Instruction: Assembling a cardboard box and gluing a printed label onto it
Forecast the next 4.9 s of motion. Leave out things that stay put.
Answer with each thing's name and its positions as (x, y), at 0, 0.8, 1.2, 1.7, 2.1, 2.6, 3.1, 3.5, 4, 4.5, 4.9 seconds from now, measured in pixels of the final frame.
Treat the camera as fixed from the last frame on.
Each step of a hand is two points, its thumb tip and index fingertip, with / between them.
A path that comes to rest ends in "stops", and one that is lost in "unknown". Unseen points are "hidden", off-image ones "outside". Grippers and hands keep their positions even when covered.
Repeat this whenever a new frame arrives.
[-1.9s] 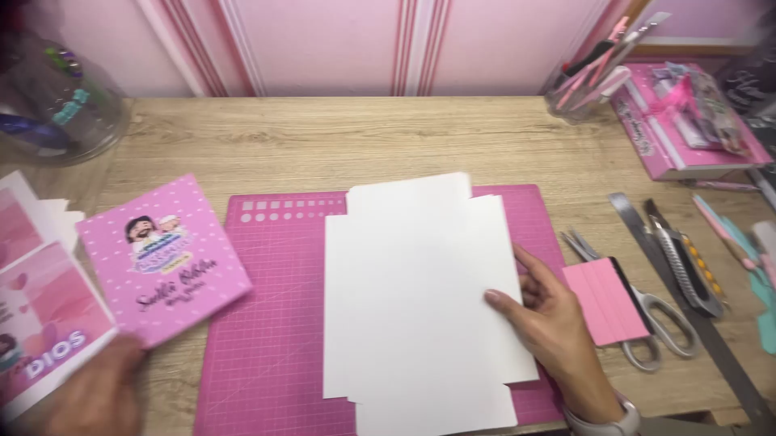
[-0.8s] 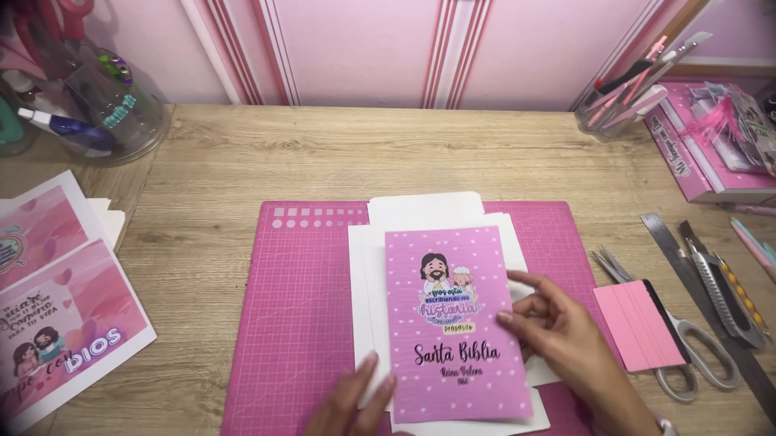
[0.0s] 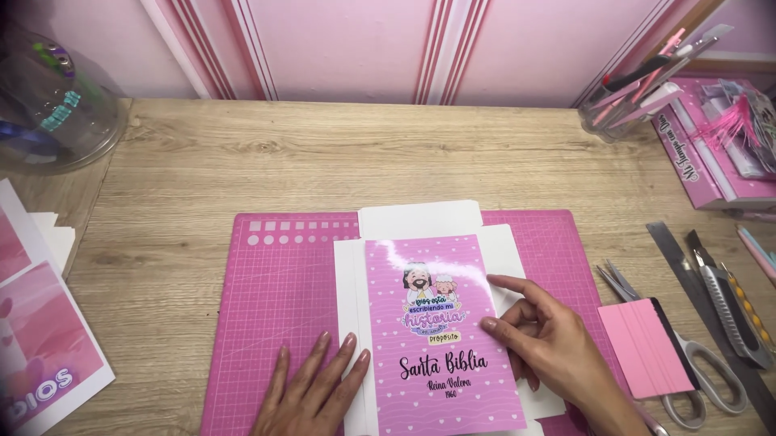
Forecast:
pink Santa Biblia printed label: (439, 331) outside outside outside outside outside outside outside outside outside outside
left hand: outside/(364, 355) (411, 384)/(400, 328) (448, 427)/(443, 416) outside outside outside outside outside outside outside outside
right hand: (485, 326)/(485, 282) outside/(470, 386) (476, 433)/(468, 409) outside outside outside outside outside outside outside outside

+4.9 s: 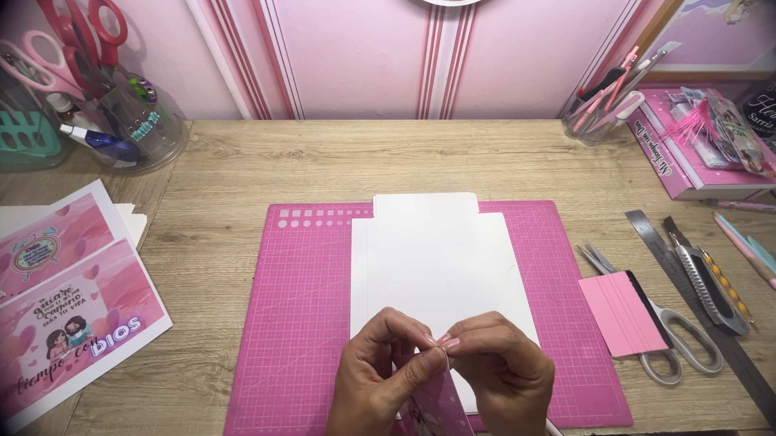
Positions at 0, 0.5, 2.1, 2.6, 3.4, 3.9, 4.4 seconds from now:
pink Santa Biblia printed label: (434, 405) (443, 410) (452, 407) (443, 353) (432, 292) (435, 280) (433, 279)
left hand: (442, 352)/(430, 351) (457, 357)/(450, 349) (397, 388)/(397, 331) unknown
right hand: (447, 352)/(451, 352) (465, 356)/(467, 357) (468, 408)/(460, 390) (460, 318)/(431, 302) (477, 291)/(474, 263) (473, 295)/(479, 274) (483, 331)/(468, 257)

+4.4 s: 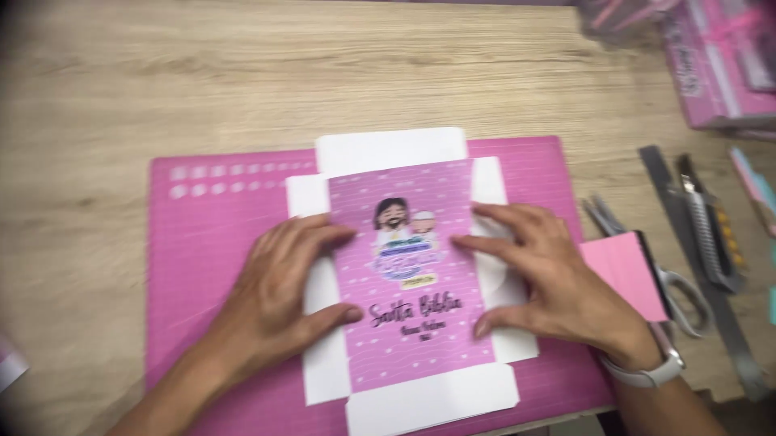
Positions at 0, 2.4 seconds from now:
pink Santa Biblia printed label: (410, 272) (410, 249)
left hand: (362, 316)/(348, 232) (377, 306)/(347, 206)
right hand: (475, 336)/(457, 240) (479, 303)/(452, 227)

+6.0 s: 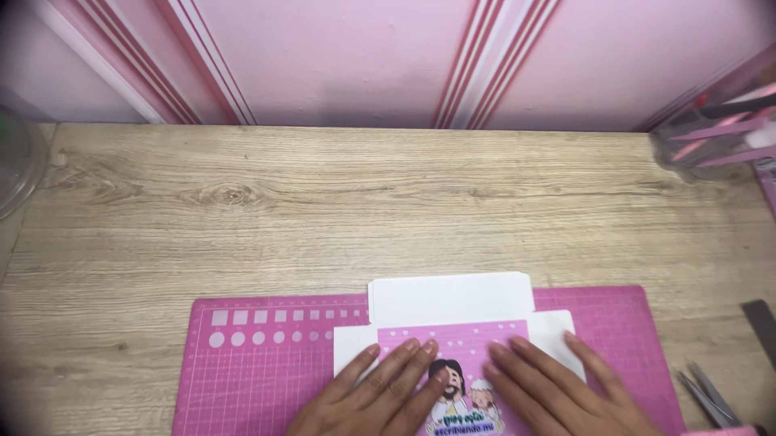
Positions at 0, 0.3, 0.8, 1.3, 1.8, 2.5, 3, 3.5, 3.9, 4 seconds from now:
pink Santa Biblia printed label: (458, 406) outside outside outside outside outside outside outside (469, 311) (465, 308)
flat white cardboard box blanks: (458, 400) (458, 400) (458, 400) (458, 400) (461, 410) (463, 418) (467, 421) (455, 430) stops
left hand: (430, 414)/(445, 371) (407, 432)/(440, 377) outside/(416, 399) outside/(410, 382) outside/(370, 345) outside outside outside (385, 387)/(407, 396) (381, 382)/(408, 383)
right hand: (513, 421)/(483, 367) outside/(439, 358) outside/(441, 354) outside/(534, 347) (566, 434)/(566, 370) outside/(553, 421) outside outside outside/(681, 430) outside

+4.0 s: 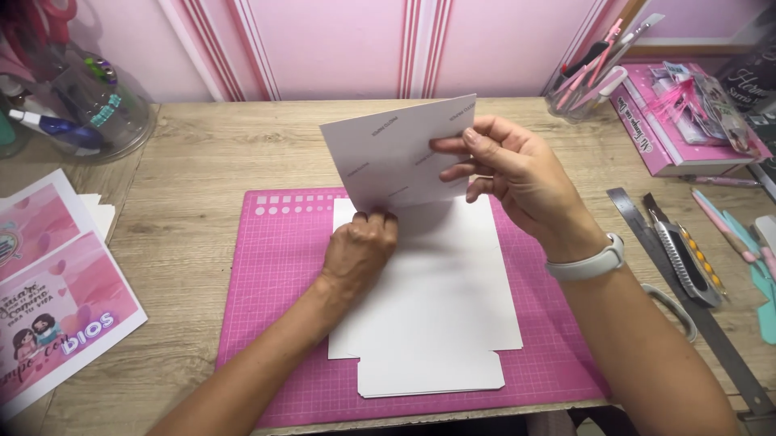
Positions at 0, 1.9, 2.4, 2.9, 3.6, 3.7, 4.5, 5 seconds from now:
pink Santa Biblia printed label: (401, 157) (406, 263) (406, 256) (414, 253) (418, 273) (417, 274) (420, 269) (421, 263)
pink squeegee with black edge: (606, 286) (606, 286) (606, 286) (606, 286) (606, 286) (606, 286) (532, 219) (413, 203)
right hand: (466, 139)/(460, 138) (454, 240)/(451, 229) (451, 230)/(447, 212) (469, 196)/(463, 188) (491, 311)/(491, 245) (485, 290)/(487, 227) (518, 218)/(525, 216) (395, 204)/(424, 197)

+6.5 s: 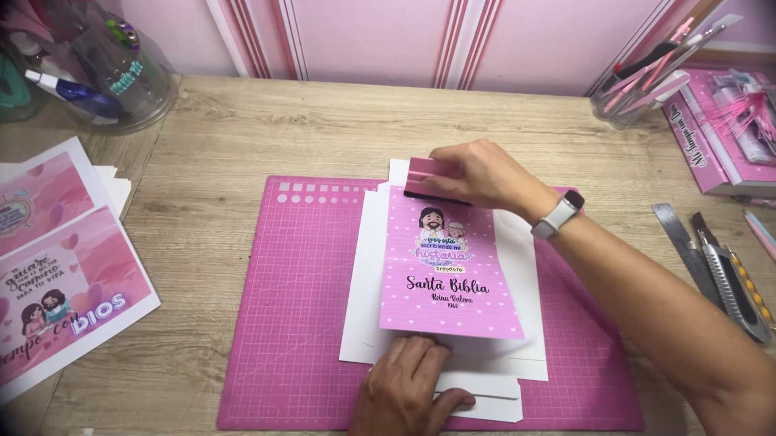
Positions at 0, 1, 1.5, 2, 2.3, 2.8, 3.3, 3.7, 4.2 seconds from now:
pink squeegee with black edge: (438, 183) (445, 301) (562, 177) (422, 186) (417, 261) (473, 210) (481, 350) (601, 361) (473, 293)
right hand: (423, 185)/(457, 181) (420, 317)/(455, 298) (552, 180)/(529, 165) (423, 192)/(415, 184) (428, 260)/(412, 260) (479, 219)/(467, 212) (497, 333)/(477, 329) (625, 360)/(594, 351) (479, 281)/(463, 272)

